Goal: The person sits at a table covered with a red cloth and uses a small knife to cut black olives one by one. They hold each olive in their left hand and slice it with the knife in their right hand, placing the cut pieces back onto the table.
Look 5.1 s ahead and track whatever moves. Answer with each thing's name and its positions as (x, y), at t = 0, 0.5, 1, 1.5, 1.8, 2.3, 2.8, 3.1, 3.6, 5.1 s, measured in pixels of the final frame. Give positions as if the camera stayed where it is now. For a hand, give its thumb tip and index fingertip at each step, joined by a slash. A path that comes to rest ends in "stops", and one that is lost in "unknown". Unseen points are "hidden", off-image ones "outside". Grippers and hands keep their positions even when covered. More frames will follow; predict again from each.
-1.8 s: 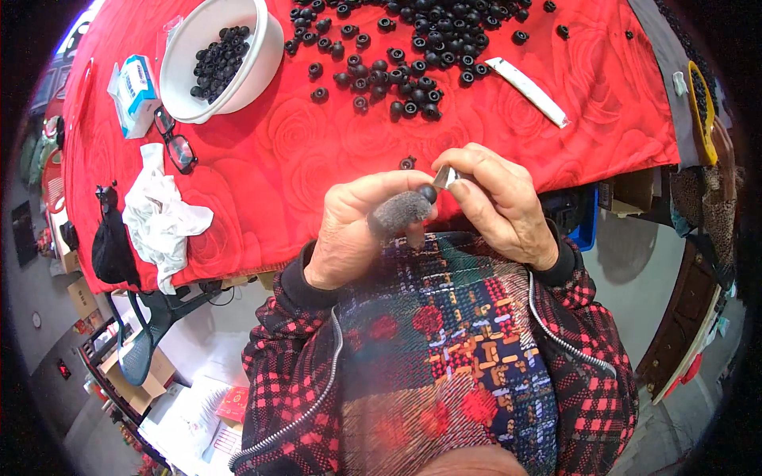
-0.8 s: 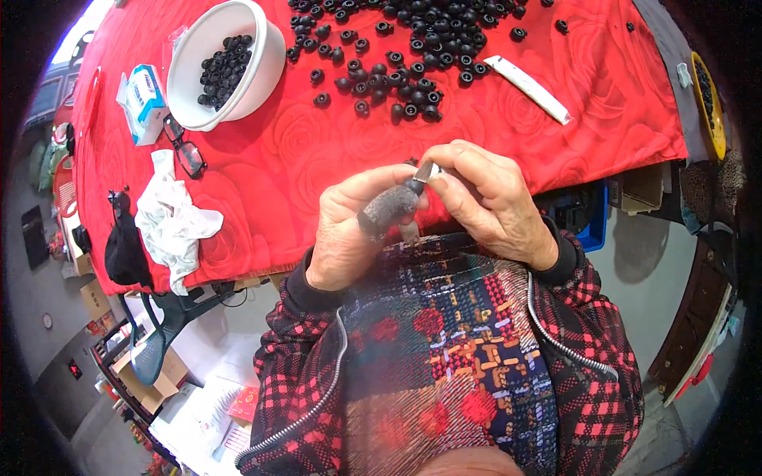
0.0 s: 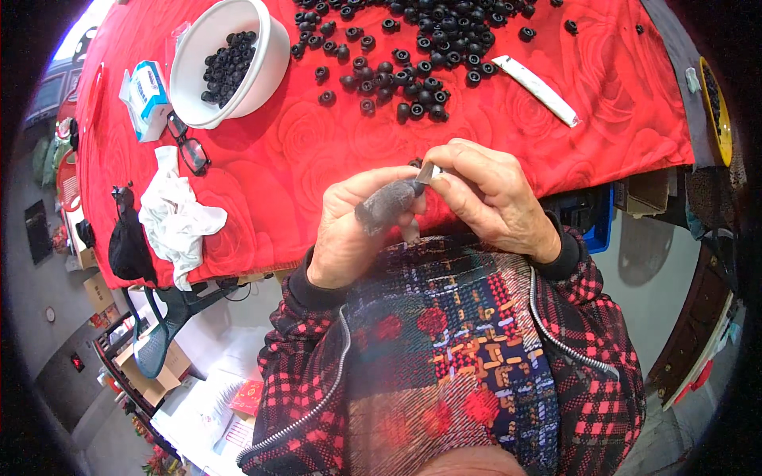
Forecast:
small knife with white-wrapped handle: (429, 173) (423, 168) (420, 159) (420, 159) (420, 162) (420, 166) (413, 206) (434, 152) (418, 168) (430, 206)
black olive: (417, 187) (409, 182) (405, 176) (409, 174) (409, 176) (411, 180) (385, 151) (404, 168) (407, 184) (411, 184)
left hand: (396, 199)/(414, 168) (388, 186)/(410, 166) (382, 184)/(406, 161) (385, 183)/(406, 158) (387, 181)/(405, 157) (387, 184)/(409, 166) (371, 157)/(388, 143) (385, 171)/(405, 155) (382, 188)/(405, 168) (376, 186)/(407, 169)
right hand: (441, 179)/(431, 166) (436, 171)/(427, 162) (431, 163)/(423, 154) (432, 165)/(421, 155) (431, 167)/(422, 155) (432, 175)/(425, 163) (432, 201)/(425, 190) (442, 160)/(434, 153) (428, 174)/(423, 166) (433, 210)/(412, 169)

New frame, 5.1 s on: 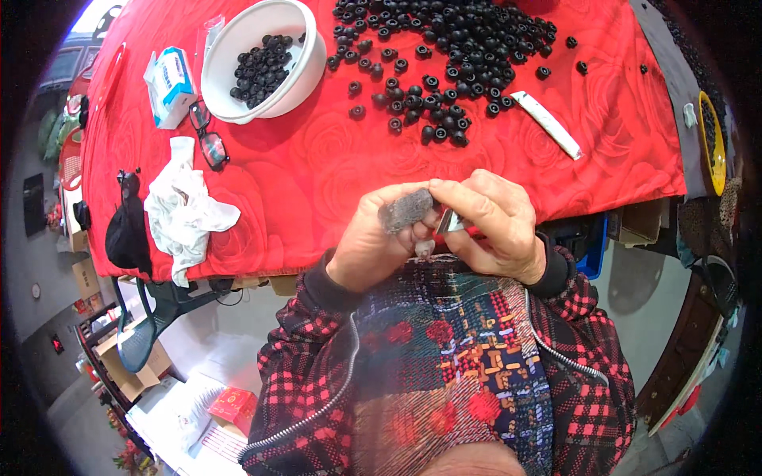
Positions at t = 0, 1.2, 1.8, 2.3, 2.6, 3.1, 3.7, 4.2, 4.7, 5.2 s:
small knife with white-wrapped handle: (450, 221) (483, 243) (488, 193) (461, 193) (457, 195) (457, 198) (454, 194) (464, 204) (473, 246) (507, 182)
black olive: (433, 200) (451, 228) (447, 203) (446, 208) (446, 210) (447, 211) (445, 207) (446, 196) (446, 201) hidden
left hand: (402, 199)/(429, 187) (436, 249)/(451, 234) (436, 212)/(449, 198) (431, 217)/(448, 197) (431, 216)/(449, 198) (430, 214)/(449, 202) (429, 202)/(445, 198) (430, 201)/(447, 194) (426, 202)/(445, 197) (219, 92)/(209, 76)
right hand: (450, 226)/(439, 186) (452, 245)/(441, 210) (492, 205)/(480, 183) (470, 201)/(464, 185) (469, 201)/(461, 187) (466, 204)/(460, 193) (462, 204)/(457, 193) (453, 221)/(450, 180) (454, 227)/(456, 215) (480, 173)/(489, 166)

